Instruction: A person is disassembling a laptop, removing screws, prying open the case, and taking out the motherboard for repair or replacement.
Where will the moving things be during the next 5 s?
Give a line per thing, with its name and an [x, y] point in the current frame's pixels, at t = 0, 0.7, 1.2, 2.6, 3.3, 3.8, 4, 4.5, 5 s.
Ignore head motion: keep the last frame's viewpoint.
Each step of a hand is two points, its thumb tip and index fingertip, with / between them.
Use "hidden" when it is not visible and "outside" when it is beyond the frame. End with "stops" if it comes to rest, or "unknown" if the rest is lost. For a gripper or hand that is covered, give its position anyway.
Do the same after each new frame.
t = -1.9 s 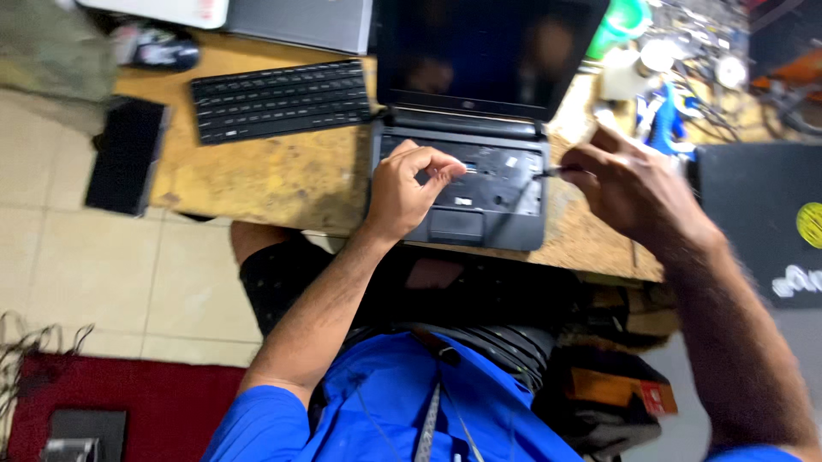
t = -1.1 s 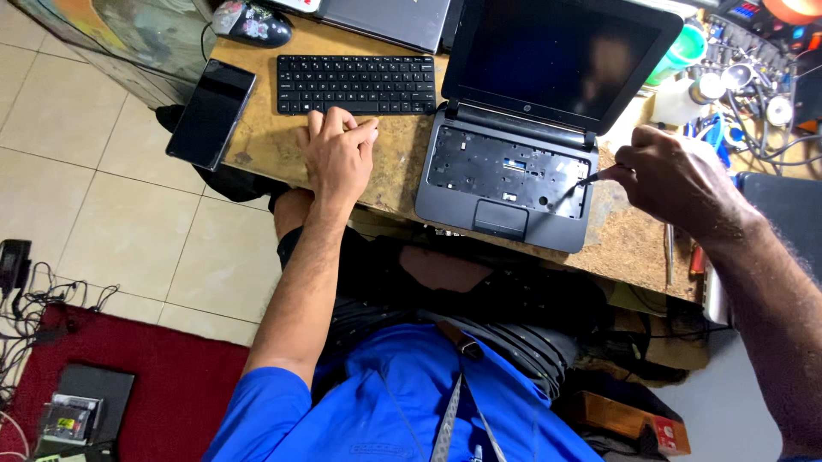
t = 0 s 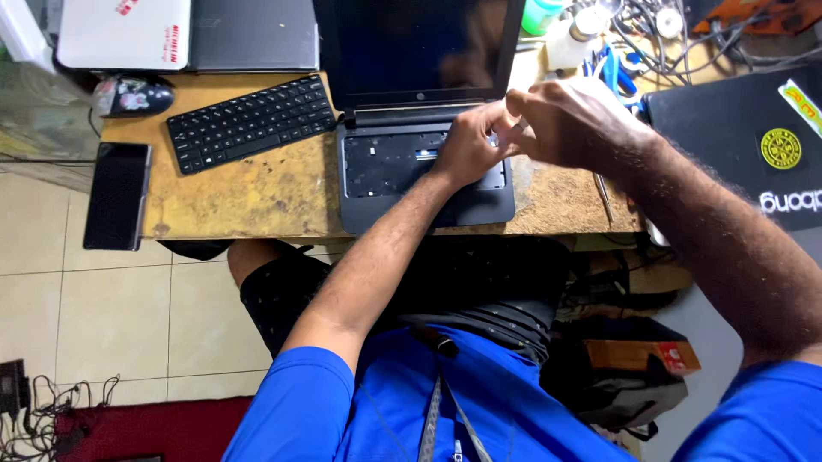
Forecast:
small black and silver screwdriver: [514, 133] [508, 130] [502, 133] [501, 114] [503, 105] [498, 111] [503, 102] stops
left hand: [532, 149]/[507, 140] [488, 171]/[484, 141] [487, 165]/[486, 141] [446, 105]/[437, 114] [255, 133]/[272, 147] [280, 155]/[277, 153] [282, 157]/[281, 151] [254, 145]/[266, 134] [398, 142]/[408, 134]
right hand: [502, 149]/[517, 115] [502, 151]/[508, 113] [507, 134]/[507, 122] [513, 100]/[515, 107] [514, 88]/[494, 90] [486, 104]/[501, 86] [500, 114]/[494, 89] [504, 107]/[506, 86] [514, 97]/[506, 101]

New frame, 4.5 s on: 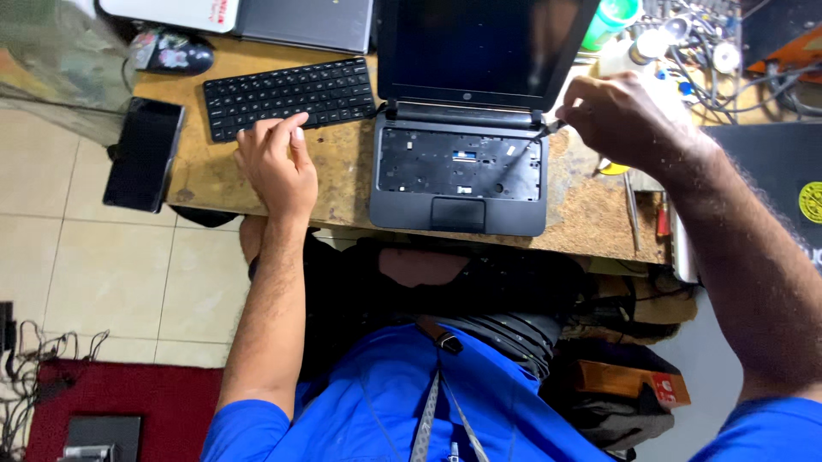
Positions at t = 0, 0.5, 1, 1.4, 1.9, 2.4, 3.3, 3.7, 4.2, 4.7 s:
small black and silver screwdriver: [556, 124] [558, 122] [560, 125] [533, 131] [517, 140] [503, 150] stops
left hand: [299, 127]/[312, 116] [444, 144]/[454, 138] [439, 147]/[452, 140] [452, 152]/[455, 146] [439, 145]/[437, 153] [413, 134]/[419, 144] [323, 138]/[310, 132] [320, 133]/[325, 135] [407, 148]/[413, 137] [449, 156]/[456, 145]
right hand: [560, 125]/[566, 104] [572, 117]/[561, 120] [581, 124]/[560, 111] [543, 127]/[543, 126] [510, 129]/[522, 132] [511, 152]/[511, 152] [512, 144]/[510, 144] [501, 152]/[526, 149] [492, 152]/[507, 124] [498, 135]/[511, 139]

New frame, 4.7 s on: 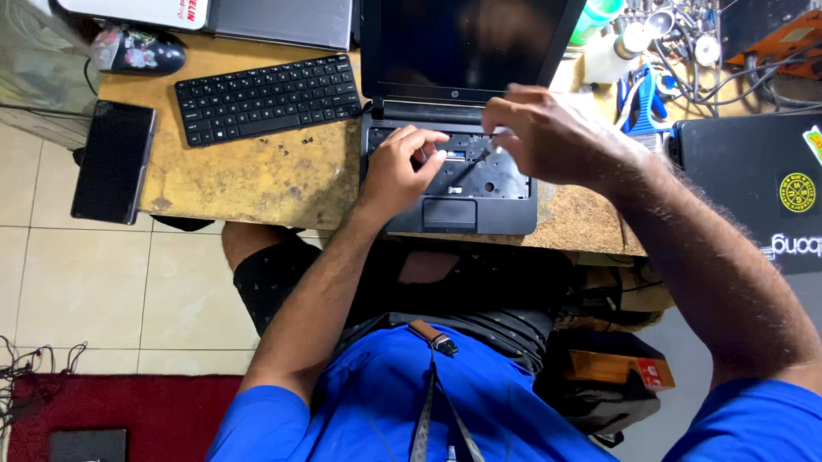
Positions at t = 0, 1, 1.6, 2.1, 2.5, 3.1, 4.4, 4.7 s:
small black and silver screwdriver: [496, 142] [480, 139] [468, 151] [453, 161] [456, 155] [457, 154] [477, 125] [474, 127]
left hand: [441, 153]/[447, 141] [437, 145]/[435, 152] [279, 118]/[291, 138] [315, 137]/[312, 136] [322, 147]/[310, 124] [443, 182]/[441, 125] [423, 147]/[416, 163] [405, 141]/[404, 149]
right hand: [492, 132]/[504, 135] [487, 126]/[487, 130] [467, 159]/[471, 153] [460, 153]/[470, 148] [455, 170]/[461, 144] [467, 154]/[454, 146] [479, 112]/[485, 120] [471, 122]/[485, 117]

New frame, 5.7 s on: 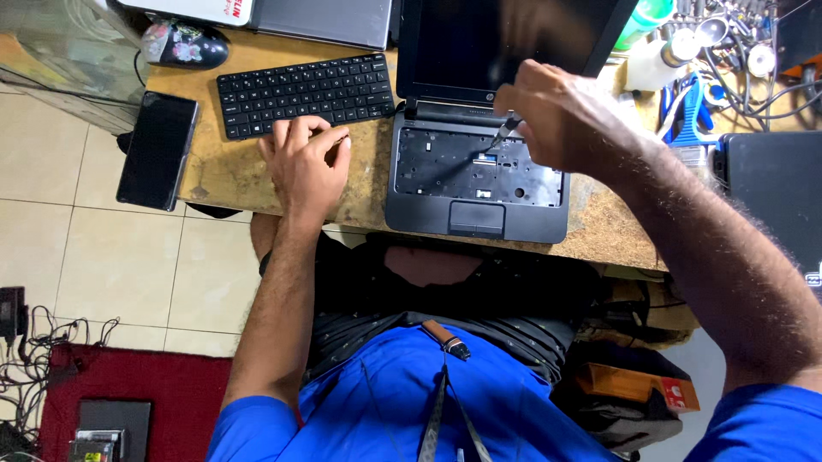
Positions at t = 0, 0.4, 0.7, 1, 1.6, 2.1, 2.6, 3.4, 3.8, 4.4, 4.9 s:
small black and silver screwdriver: [509, 126] [511, 128] [511, 125] [511, 126] [455, 165] [412, 165] [408, 170] [395, 169] [387, 169] [394, 165] [395, 161]
left hand: [341, 139]/[346, 136] [347, 141]/[347, 127] [387, 158]/[384, 145] [423, 164]/[428, 158] [368, 148]/[378, 156] [325, 139]/[332, 146] [337, 140]/[336, 134] [386, 170]/[402, 143] [406, 174]/[403, 155] [404, 168]/[406, 161] [408, 195]/[393, 165]
right hand: [530, 111]/[496, 114] [509, 126]/[508, 115] [529, 127]/[500, 119] [513, 130]/[505, 128] [462, 154]/[461, 151] [420, 154]/[421, 152] [409, 167]/[410, 170] [421, 156]/[425, 158] [397, 161]/[396, 153] [415, 160]/[381, 151] [414, 147]/[386, 155]

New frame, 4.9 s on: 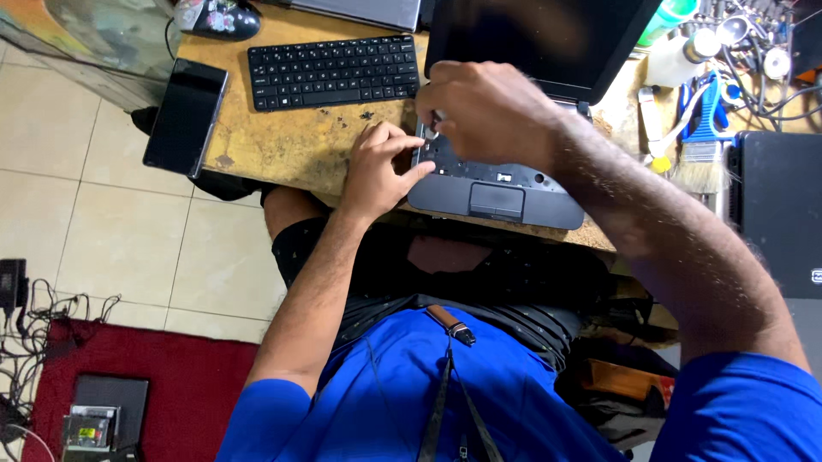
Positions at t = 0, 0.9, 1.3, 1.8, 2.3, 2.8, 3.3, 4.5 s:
small black and silver screwdriver: [430, 131] [440, 93] [438, 95] [437, 85] [438, 93] [440, 88] [475, 72] [462, 103]
left hand: [433, 172]/[420, 142] [367, 114]/[374, 104] [378, 105]/[379, 90] [451, 102]/[448, 92] [437, 128]/[426, 98] [430, 131]/[427, 106] [421, 112]/[416, 110] [381, 101]/[382, 91]
right hand: [450, 117]/[421, 125] [441, 88]/[449, 78] [453, 78]/[432, 74] [454, 88]/[447, 81] [464, 86]/[430, 81] [459, 86]/[436, 79] [466, 72]/[470, 71] [461, 91]/[501, 90]

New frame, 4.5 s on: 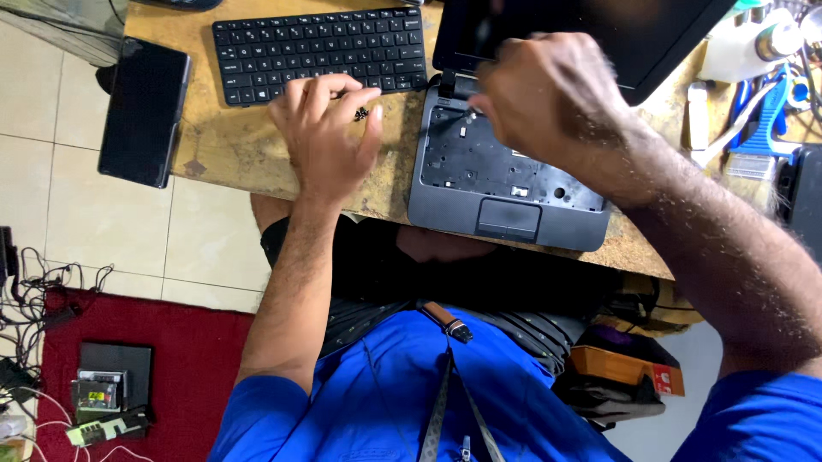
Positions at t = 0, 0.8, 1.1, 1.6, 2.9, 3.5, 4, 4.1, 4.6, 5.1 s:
small black and silver screwdriver: [475, 110] [480, 106] [485, 115] [494, 105] [690, 166] [670, 139] [672, 160] [672, 160] hidden hidden
left hand: [376, 106]/[377, 93] [502, 144]/[480, 81] [464, 162]/[445, 100] [457, 151]/[449, 110] [388, 128]/[383, 126] [383, 123]/[385, 119] [368, 122]/[377, 109] [380, 132]/[383, 125] [420, 215]/[411, 186] [432, 238]/[409, 197]
right hand: [475, 95]/[524, 97] [491, 119]/[464, 72] [501, 101]/[465, 75] [496, 109]/[475, 65] [690, 176]/[702, 186] [652, 154]/[668, 151] [560, 196]/[569, 187] [554, 198]/[565, 192] [624, 132]/[652, 106] [709, 32]/[713, 15]

